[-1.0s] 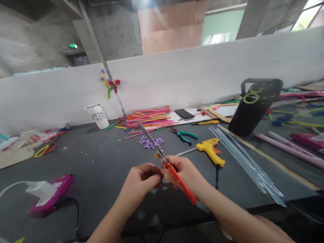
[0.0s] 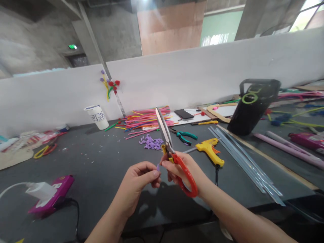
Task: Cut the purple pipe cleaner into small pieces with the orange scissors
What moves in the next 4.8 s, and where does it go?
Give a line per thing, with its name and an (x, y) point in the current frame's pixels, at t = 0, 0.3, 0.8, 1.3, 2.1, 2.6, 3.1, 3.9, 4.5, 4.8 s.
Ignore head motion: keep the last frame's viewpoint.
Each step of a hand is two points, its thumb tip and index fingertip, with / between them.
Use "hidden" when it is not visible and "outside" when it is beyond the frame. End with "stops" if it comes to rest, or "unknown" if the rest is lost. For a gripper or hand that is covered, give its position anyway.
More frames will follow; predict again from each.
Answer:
orange and yellow handled scissors: (171, 154) (171, 154) (178, 145) (181, 141) (178, 143) (167, 153) (162, 158) (164, 155) (165, 155) (161, 157)
small purple pipe cleaner piece: (158, 167) (158, 167) (167, 161) (168, 160) (168, 160) hidden hidden hidden hidden hidden
small purple pipe cleaner piece: hidden hidden hidden hidden hidden (158, 161) (153, 168) (154, 162) (159, 163) (152, 165)
left hand: (159, 172)/(159, 175) (157, 173)/(158, 176) (160, 164)/(160, 167) (144, 149)/(148, 150) (156, 145)/(157, 147) (160, 162)/(156, 155) (154, 170)/(151, 162) (153, 160)/(152, 159) (137, 160)/(140, 158) (154, 166)/(153, 168)
right hand: (162, 162)/(162, 165) (161, 164)/(166, 166) (171, 152)/(176, 155) (172, 148)/(177, 151) (171, 150)/(176, 154) (161, 162)/(162, 162) (155, 168)/(156, 170) (154, 163)/(156, 166) (157, 166)/(160, 168) (152, 167)/(155, 169)

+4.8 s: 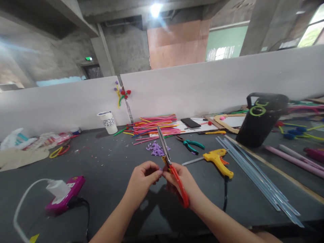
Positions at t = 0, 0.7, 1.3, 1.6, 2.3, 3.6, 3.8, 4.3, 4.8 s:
orange and yellow handled scissors: (170, 164) (172, 165) (172, 164) (172, 165) (174, 171) (168, 168) (168, 169) (169, 172) (168, 180)
small purple pipe cleaner piece: (161, 171) (162, 170) (162, 170) (159, 168) (153, 163) (152, 163) (145, 160) (141, 159) (138, 161)
left hand: (163, 172)/(162, 174) (164, 170)/(162, 172) (162, 170)/(160, 170) (161, 169)/(159, 168) (154, 165)/(154, 167) (154, 165)/(153, 167) (146, 161)/(146, 163) (143, 162)/(143, 161) (139, 163)/(140, 162)
right hand: (161, 173)/(164, 175) (162, 172)/(166, 175) (162, 172)/(166, 174) (163, 173)/(170, 175) (166, 176)/(173, 180) (174, 179)/(170, 171) (173, 181)/(169, 169) (170, 183)/(175, 176) (168, 193)/(175, 185)

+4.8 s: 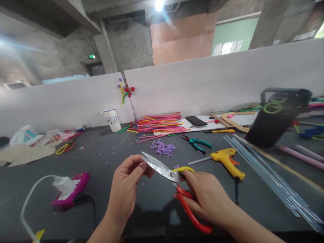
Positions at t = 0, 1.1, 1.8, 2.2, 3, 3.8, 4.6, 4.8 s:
orange and yellow handled scissors: (175, 180) (174, 181) (178, 178) (180, 167) (179, 170) (177, 179) stops
small purple pipe cleaner piece: (144, 159) (141, 158) (144, 158) (168, 173) hidden (146, 159) stops
left hand: (146, 162)/(146, 160) (144, 162)/(144, 160) (146, 161)/(146, 161) (171, 176)/(170, 177) (174, 185)/(180, 186) (148, 163)/(149, 162) stops
right hand: (175, 194)/(182, 185) (175, 193)/(182, 188) (174, 192)/(183, 187) (177, 179)/(179, 182) (179, 183)/(179, 182) (174, 190)/(183, 183) stops

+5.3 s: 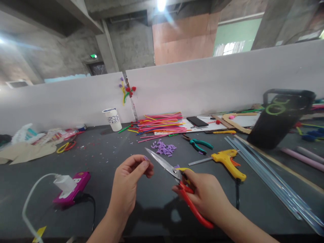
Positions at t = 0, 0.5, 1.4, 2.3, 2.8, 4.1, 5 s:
orange and yellow handled scissors: (180, 179) (186, 168) (176, 178) (176, 177) (186, 168) (181, 170) (178, 180)
small purple pipe cleaner piece: (147, 159) (176, 180) (148, 161) (149, 161) (177, 184) (161, 164) (148, 159)
left hand: (147, 161)/(147, 161) (178, 184)/(178, 185) (153, 167)/(153, 163) (153, 164)/(154, 164) (178, 186)/(179, 189) (162, 167)/(162, 169) (152, 163)/(152, 162)
right hand: (173, 186)/(184, 186) (176, 178)/(178, 179) (172, 185)/(181, 182) (175, 182)/(185, 183) (179, 178)/(180, 182) (177, 181)/(183, 179) (174, 190)/(183, 185)

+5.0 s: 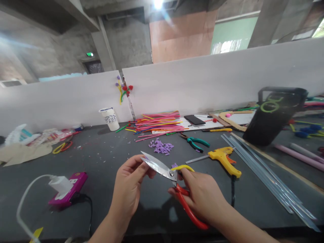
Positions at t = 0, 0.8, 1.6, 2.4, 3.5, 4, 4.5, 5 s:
orange and yellow handled scissors: (175, 178) (174, 178) (181, 168) (179, 173) (174, 177) (174, 177) (185, 166) (181, 168)
small purple pipe cleaner piece: (144, 158) (143, 157) hidden (156, 162) (146, 158) (144, 158) (168, 174) (174, 183)
left hand: (149, 162)/(149, 161) (147, 161)/(147, 161) (180, 184)/(181, 187) (157, 165)/(158, 167) (151, 161)/(152, 163) (150, 161)/(150, 163) (172, 175)/(170, 178) (174, 176)/(178, 189)
right hand: (171, 189)/(180, 183) (170, 186)/(181, 185) (176, 180)/(177, 180) (172, 186)/(182, 179) (173, 185)/(182, 182) (173, 184)/(184, 185) (176, 177)/(177, 177) (180, 184)/(178, 181)

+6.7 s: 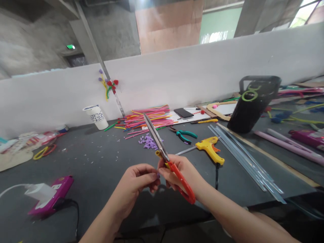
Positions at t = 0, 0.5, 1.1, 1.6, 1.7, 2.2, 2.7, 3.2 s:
orange and yellow handled scissors: (167, 160) (167, 159) (165, 159) (163, 158) (166, 157) (163, 166) (159, 173) (160, 171)
small purple pipe cleaner piece: (158, 175) (162, 180) (158, 173) (155, 168) (156, 170) (138, 158) (125, 158) (124, 157)
left hand: (158, 175)/(161, 178) (161, 179)/(161, 180) (159, 177)/(159, 178) (155, 171)/(155, 174) (157, 172)/(157, 175) (138, 161)/(139, 160) (130, 161)/(131, 160) (130, 160)/(131, 161)
right hand: (160, 174)/(160, 172) (159, 171)/(160, 174) (157, 171)/(161, 172) (158, 172)/(160, 170) (155, 169)/(160, 170) (153, 181)/(163, 173) stops

